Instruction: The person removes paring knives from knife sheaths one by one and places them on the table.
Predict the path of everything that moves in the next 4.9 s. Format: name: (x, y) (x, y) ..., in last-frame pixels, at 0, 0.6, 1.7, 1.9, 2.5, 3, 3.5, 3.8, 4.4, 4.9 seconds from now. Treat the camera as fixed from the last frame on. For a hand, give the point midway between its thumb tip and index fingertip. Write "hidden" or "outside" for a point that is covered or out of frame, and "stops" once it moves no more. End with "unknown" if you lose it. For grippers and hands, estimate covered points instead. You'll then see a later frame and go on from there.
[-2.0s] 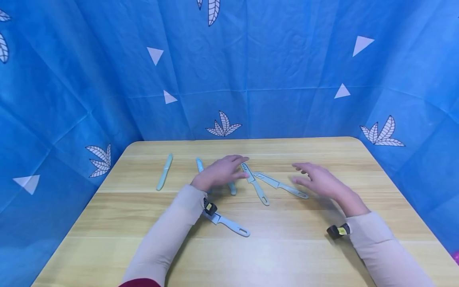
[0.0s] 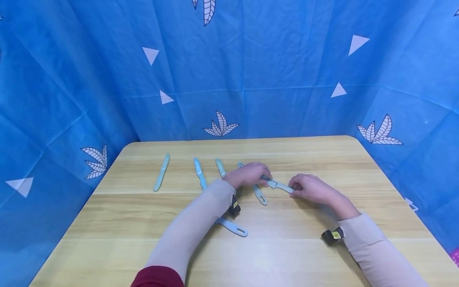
pale green paring knife with steel blade: (283, 187) (284, 184) (276, 176) (274, 175) (268, 182) (266, 185) (268, 186) stops
pale green slotted knife sheath: (270, 183) (270, 182) (261, 177) (258, 176) (254, 181) (253, 183) (255, 184) (255, 183) (255, 180) (255, 179)
left hand: (268, 183) (269, 184) (260, 178) (258, 178) (254, 182) (253, 185) (253, 183) (253, 182) (251, 176) (249, 172)
right hand: (288, 192) (290, 188) (281, 177) (278, 176) (267, 182) (266, 187) (267, 187) stops

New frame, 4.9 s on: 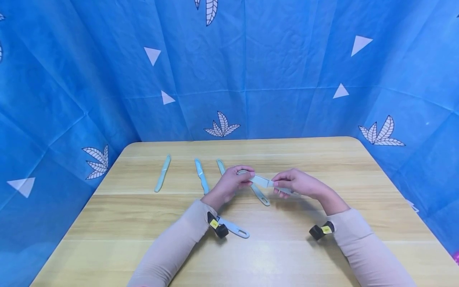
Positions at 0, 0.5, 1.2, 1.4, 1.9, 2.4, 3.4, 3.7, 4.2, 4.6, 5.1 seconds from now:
pale green paring knife with steel blade: (273, 185) (274, 189) (270, 198) (271, 198) (272, 198) (274, 198) (279, 195) (280, 196) (282, 195) (285, 194) (289, 193)
pale green slotted knife sheath: (257, 180) (256, 183) (252, 190) (252, 191) (253, 190) (252, 190) (250, 187) (250, 187) (247, 185) (245, 183) (243, 180)
left hand: (251, 173) (251, 177) (247, 183) (247, 183) (246, 182) (245, 182) (243, 179) (242, 179) (240, 177) (238, 175) (235, 172)
right hand: (271, 186) (271, 190) (265, 199) (266, 199) (267, 198) (269, 199) (273, 197) (275, 197) (278, 196) (280, 196) (285, 194)

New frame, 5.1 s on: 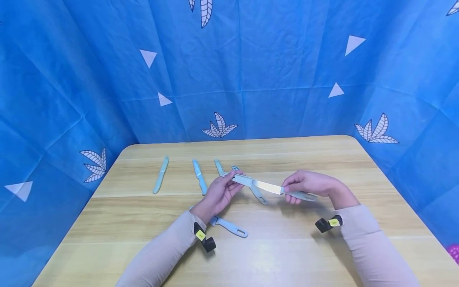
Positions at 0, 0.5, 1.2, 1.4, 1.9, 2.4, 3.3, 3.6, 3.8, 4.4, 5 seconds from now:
pale green paring knife with steel blade: (286, 191) (293, 190) (297, 180) (297, 177) (302, 170) (305, 167) (309, 165) (309, 166) (310, 167) (313, 170) (314, 173)
pale green slotted knife sheath: (240, 179) (240, 177) (249, 176) (251, 174) (258, 171) (269, 169) (284, 170) (289, 171) (291, 173) (297, 176) (301, 180)
left hand: (233, 172) (232, 170) (243, 170) (244, 168) (252, 165) (265, 163) (281, 165) (286, 166) (288, 168) (295, 171) (300, 176)
right hand: (282, 193) (289, 191) (293, 182) (294, 177) (299, 170) (302, 167) (305, 165) (307, 165) (308, 167) (310, 170) (313, 171)

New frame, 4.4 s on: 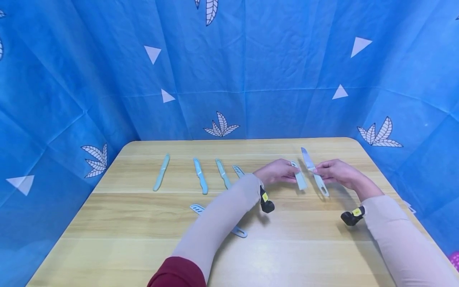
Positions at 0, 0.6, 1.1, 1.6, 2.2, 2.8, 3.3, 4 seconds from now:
pale green slotted knife sheath: (299, 177) (303, 181) (307, 182) stops
left hand: (297, 173) (302, 178) (304, 179) (304, 181) (304, 183) (303, 182) (298, 181) (290, 178)

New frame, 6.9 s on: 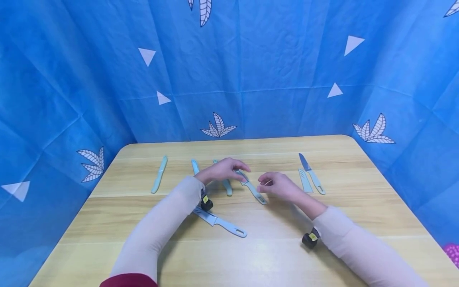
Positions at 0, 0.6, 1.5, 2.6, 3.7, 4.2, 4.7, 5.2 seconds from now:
pale green paring knife in slotted sheath: (250, 185) (250, 185) (247, 188) (249, 184) (246, 177) (243, 177) (242, 181) (242, 187)
slim mint green sheathed knife: (227, 184) (227, 184) (227, 184) (226, 186) (213, 169) stops
left hand: (245, 176) (243, 179) (241, 182) (242, 183) (238, 179) (237, 181) (237, 185) (237, 190)
right hand: (255, 185) (248, 191) (250, 194) (256, 187) (252, 179) (251, 180) (248, 183) (247, 191)

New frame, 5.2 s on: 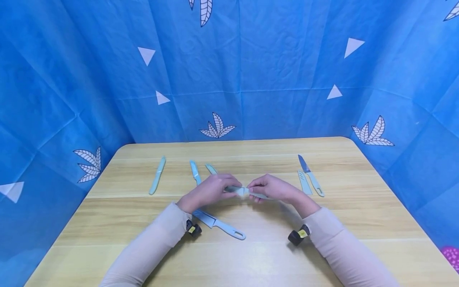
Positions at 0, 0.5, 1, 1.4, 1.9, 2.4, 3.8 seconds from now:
left hand: (237, 192) (238, 192) (233, 186) (229, 183) (227, 182) (226, 184) (230, 187)

